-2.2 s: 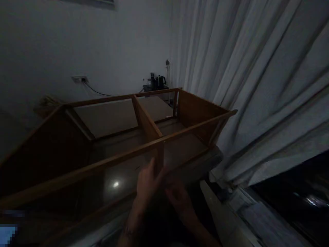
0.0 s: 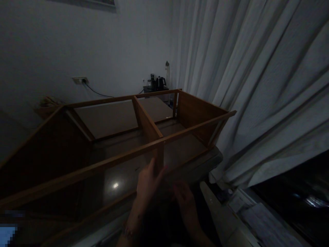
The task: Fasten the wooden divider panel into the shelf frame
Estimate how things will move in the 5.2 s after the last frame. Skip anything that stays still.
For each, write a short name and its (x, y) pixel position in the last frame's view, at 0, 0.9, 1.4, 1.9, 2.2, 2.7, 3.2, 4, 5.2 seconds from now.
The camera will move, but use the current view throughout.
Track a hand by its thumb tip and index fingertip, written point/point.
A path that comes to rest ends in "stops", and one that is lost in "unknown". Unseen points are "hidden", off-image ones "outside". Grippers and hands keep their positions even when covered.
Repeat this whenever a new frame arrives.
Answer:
left hand: (164, 168)/(159, 160) (165, 168)/(158, 158) (165, 168)/(158, 157) (165, 168)/(158, 159) (166, 168)/(159, 159) (165, 170)/(160, 159) (160, 174)/(156, 171) (167, 169)/(159, 158) (165, 169)/(159, 159)
right hand: (175, 187)/(174, 184) (171, 191)/(166, 188) (167, 191)/(162, 195) (169, 195)/(165, 193) (171, 195)/(166, 193) (171, 194)/(166, 193) (170, 194)/(166, 194) (169, 194)/(166, 194) (174, 187)/(170, 181)

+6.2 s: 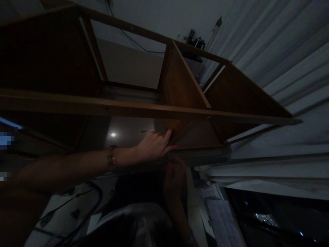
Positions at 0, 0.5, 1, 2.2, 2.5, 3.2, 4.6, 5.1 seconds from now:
right hand: (171, 165)/(171, 160) (167, 170)/(163, 165) (168, 167)/(165, 163) (172, 166)/(174, 158) (171, 164)/(170, 159) (165, 167)/(164, 165) (174, 162)/(171, 159) (170, 166)/(167, 161)

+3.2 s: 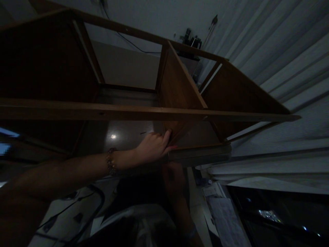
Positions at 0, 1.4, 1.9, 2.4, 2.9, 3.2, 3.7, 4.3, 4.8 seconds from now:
right hand: (165, 168)/(165, 166) (174, 163)/(171, 160) (170, 166)/(167, 162) (166, 169)/(164, 166) (172, 165)/(169, 165) (179, 164)/(180, 157) (173, 167)/(171, 163) (173, 164)/(175, 157) (169, 167)/(168, 162)

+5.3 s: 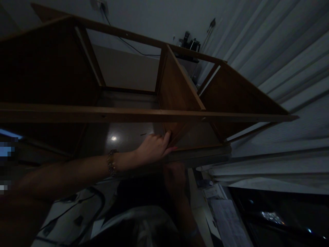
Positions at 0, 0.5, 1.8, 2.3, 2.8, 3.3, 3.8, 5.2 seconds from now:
right hand: (166, 168)/(163, 167) (165, 167)/(164, 166) (172, 165)/(174, 159) (172, 166)/(175, 159) (169, 166)/(169, 164) (173, 165)/(172, 163) (173, 165)/(172, 165) (165, 166)/(168, 169)

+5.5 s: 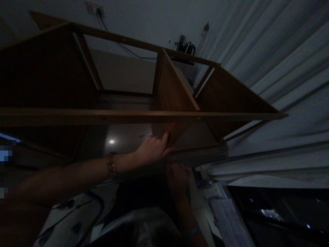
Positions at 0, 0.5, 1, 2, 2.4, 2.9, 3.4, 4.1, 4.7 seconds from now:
right hand: (167, 166)/(168, 171) (168, 167)/(168, 167) (172, 168)/(169, 165) (170, 167)/(168, 166) (169, 168)/(166, 166) (163, 170)/(160, 168) (171, 169)/(167, 167) (168, 169)/(165, 167) (166, 169)/(163, 169)

